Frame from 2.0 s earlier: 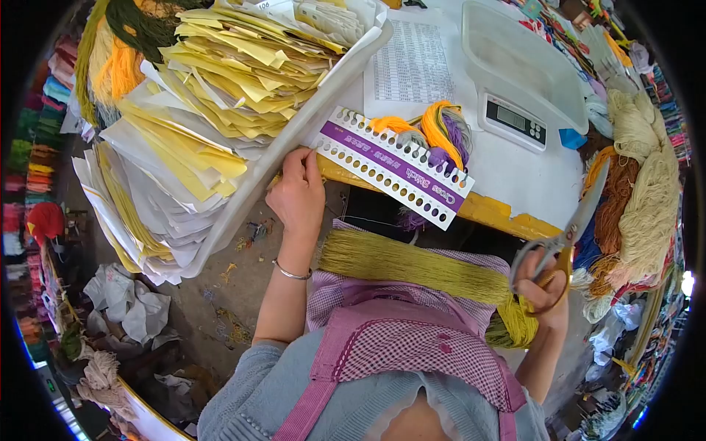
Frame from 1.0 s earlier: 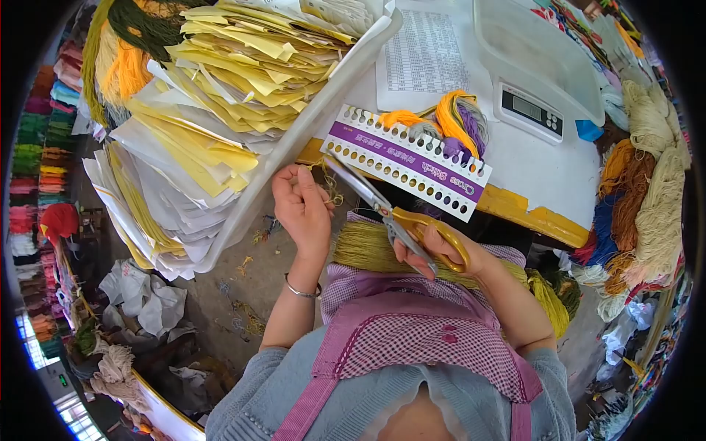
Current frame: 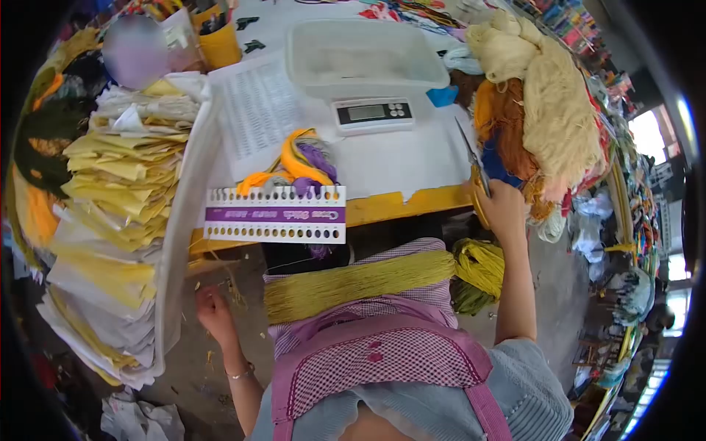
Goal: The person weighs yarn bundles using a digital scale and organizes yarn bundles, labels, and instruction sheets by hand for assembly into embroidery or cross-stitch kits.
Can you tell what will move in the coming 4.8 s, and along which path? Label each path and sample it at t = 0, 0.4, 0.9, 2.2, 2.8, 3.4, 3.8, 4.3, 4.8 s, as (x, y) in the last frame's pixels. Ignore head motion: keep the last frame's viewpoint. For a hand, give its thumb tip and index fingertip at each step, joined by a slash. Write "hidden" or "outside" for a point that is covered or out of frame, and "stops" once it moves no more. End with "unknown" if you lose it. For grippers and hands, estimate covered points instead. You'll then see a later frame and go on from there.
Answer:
yellow-handled scissors: (477, 171) (457, 137) stops
purple and white thread organizer card: (276, 214) (276, 214) (245, 216) (259, 206) (263, 208) (240, 219) (252, 214) stops
left hand: (213, 289)/(215, 290) (209, 298)/(210, 299) (208, 310)/(209, 312) (248, 326)/(250, 325) (252, 330)/(255, 331) (254, 380)/(246, 362) (79, 229)/(84, 211) (85, 190)/(93, 169) (82, 172)/(79, 154)
right hand: (472, 183)/(488, 193) (458, 152)/(475, 151) (275, 265)/(246, 230) (239, 245)/(223, 210) (256, 265)/(239, 235) (207, 249)/(190, 227) (142, 143)/(137, 127) (143, 133)/(134, 111) (145, 120)/(121, 104)

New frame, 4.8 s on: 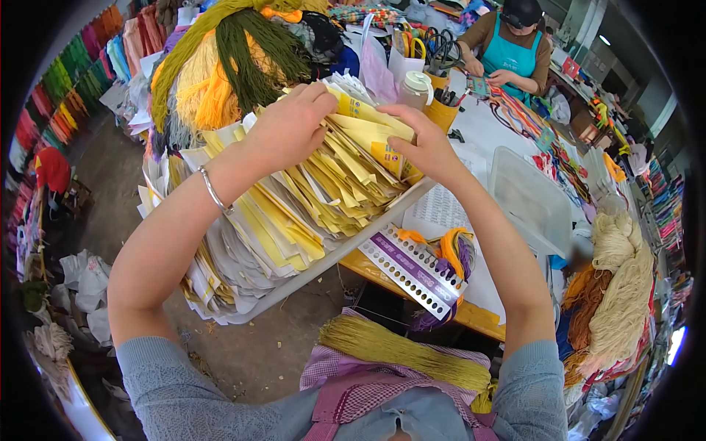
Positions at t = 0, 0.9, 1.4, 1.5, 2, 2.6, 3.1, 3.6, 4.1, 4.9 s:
yellow label sheets: (373, 135) (374, 105) (373, 108) (376, 107) (381, 109) (381, 110) (380, 109) (372, 112) (373, 112) (381, 111)
left hand: (319, 125)/(331, 111) (329, 119)/(358, 105) (320, 128)/(330, 112) (315, 133)/(327, 117) (305, 135)/(308, 135) (305, 137)/(334, 128) (305, 103)/(333, 80) (323, 118)/(334, 117) (334, 112)/(340, 100) (346, 114)/(351, 108)
right hand: (393, 143)/(383, 112) (382, 148)/(392, 120) (391, 143)/(388, 122) (383, 148)/(382, 133) (368, 171)/(375, 160) (370, 185)/(379, 173) (384, 141)/(401, 150) (400, 139)/(413, 146) (400, 138)/(414, 146) (360, 119)/(363, 103)

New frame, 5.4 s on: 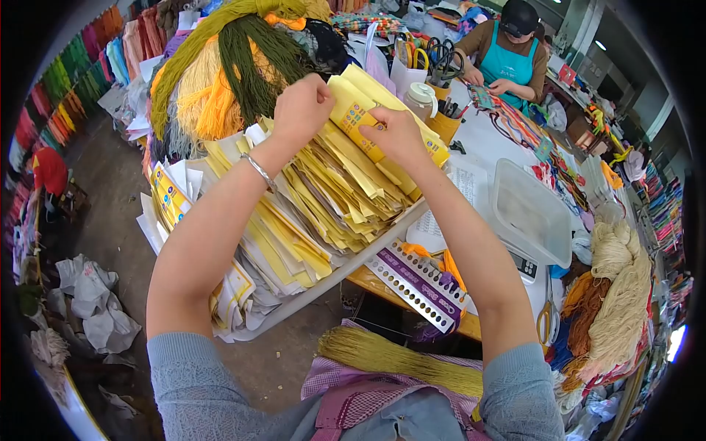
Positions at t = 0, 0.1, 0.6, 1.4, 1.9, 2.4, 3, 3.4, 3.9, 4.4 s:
left hand: (328, 103)/(324, 96) (338, 112)/(334, 108) (350, 124)/(345, 117) (355, 137)/(353, 128) (361, 142)/(363, 130) (362, 147)/(367, 122) (365, 142)/(368, 123) (365, 140)/(366, 126) (358, 142)/(359, 127) (354, 142)/(352, 134)
right hand: (363, 131)/(368, 123) (364, 132)/(366, 123) (364, 134)/(359, 120) (364, 137)/(362, 121) (366, 142)/(369, 121) (369, 145)/(368, 122) (369, 147)/(367, 121) (370, 147)/(367, 121) (372, 147)/(367, 119) (369, 140)/(363, 125)

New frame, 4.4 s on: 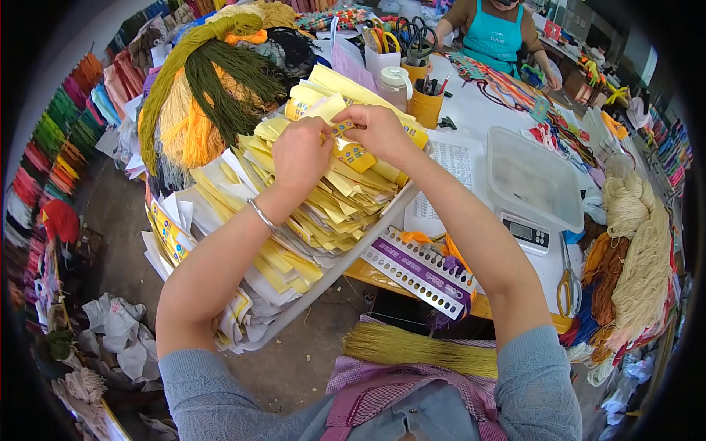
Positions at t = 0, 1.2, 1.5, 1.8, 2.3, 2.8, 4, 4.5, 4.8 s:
small yellow sticker label: (340, 130) (340, 128) (341, 129) (342, 129) (344, 128) hidden (349, 142) (428, 173) (538, 316)
left hand: (328, 141)/(326, 133) (334, 137)/(332, 123) (336, 143)/(337, 127) (335, 142)/(339, 131) (337, 146)/(339, 134) (336, 133)/(329, 130) (341, 134)/(338, 132) (409, 154)/(404, 145) (537, 302)/(536, 298)
right hand: (345, 136)/(336, 123) (349, 137)/(346, 119) (349, 135)/(346, 117) (350, 134)/(344, 118) (351, 133)/(342, 118) (343, 136)/(337, 123) (346, 152)/(346, 117) (397, 171)/(392, 125) (503, 332)/(503, 325)

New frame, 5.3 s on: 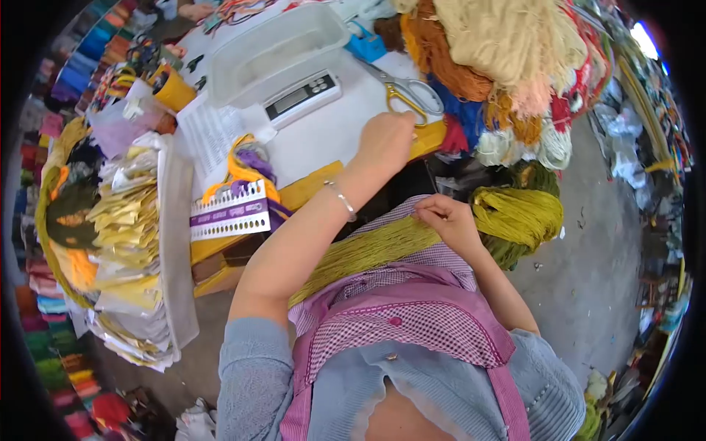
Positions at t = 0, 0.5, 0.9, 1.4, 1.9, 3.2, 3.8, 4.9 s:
olive-green yarn bundle: (375, 247) (379, 247) (338, 260) (353, 244) (346, 245) (286, 284) (266, 299) (277, 218)
small yellow sticker label: (351, 157) (385, 149) (407, 145) stops
left hand: (410, 133)/(405, 131) (406, 133)/(390, 113) (350, 266)/(353, 267) (364, 273)/(361, 254) (360, 281)/(347, 219) (122, 327)/(109, 299) (101, 349)/(97, 310) (136, 269)/(186, 219)
right hand: (421, 214)/(418, 210) (364, 257)/(358, 224) (363, 272)/(357, 253) (360, 253)/(355, 244) (349, 260)/(339, 241) (303, 240)/(292, 218) (351, 230)/(341, 221) (234, 255)/(229, 237)

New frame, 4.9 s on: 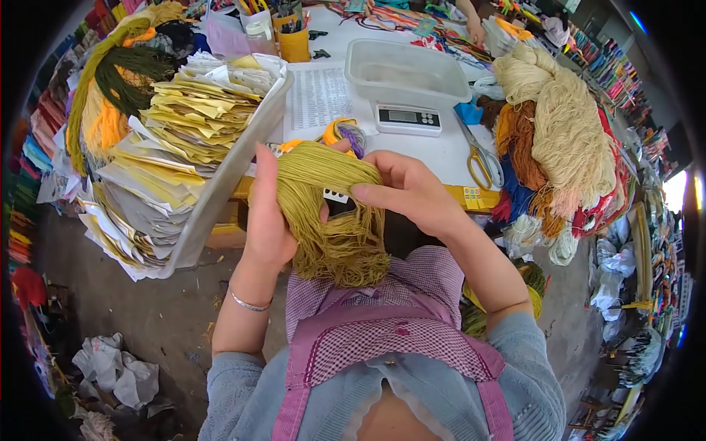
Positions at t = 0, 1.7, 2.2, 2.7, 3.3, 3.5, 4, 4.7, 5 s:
olive-green yarn bundle: (325, 204) hidden hidden (225, 316) (246, 277) (288, 243) (329, 228) (302, 165) (335, 157)
olive-green yarn bundle: hidden hidden hidden (423, 44) (417, 75) (417, 75) (417, 75) (413, 75) (410, 70)

